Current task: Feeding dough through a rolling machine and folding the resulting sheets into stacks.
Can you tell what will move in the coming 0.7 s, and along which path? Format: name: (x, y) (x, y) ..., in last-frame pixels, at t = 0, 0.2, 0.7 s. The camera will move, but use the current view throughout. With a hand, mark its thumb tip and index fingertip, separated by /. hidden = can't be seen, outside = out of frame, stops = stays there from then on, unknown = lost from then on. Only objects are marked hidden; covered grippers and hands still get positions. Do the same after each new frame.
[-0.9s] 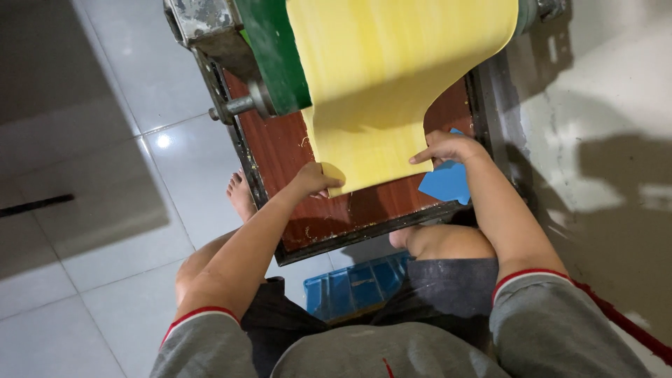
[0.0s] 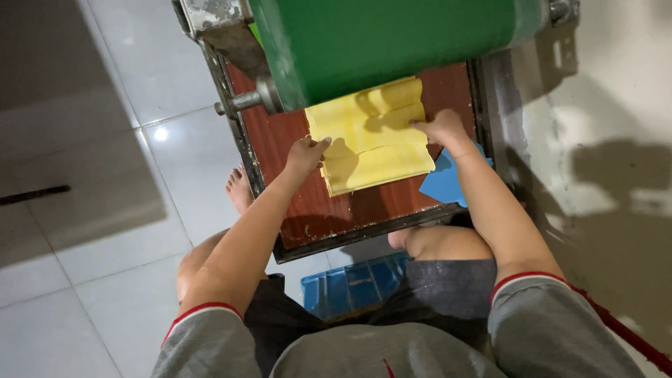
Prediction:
left hand: (326, 141)/(320, 148) (328, 132)/(326, 141) (319, 103)/(318, 101)
right hand: (413, 124)/(428, 128) (415, 115)/(423, 116) (441, 74)/(443, 66)

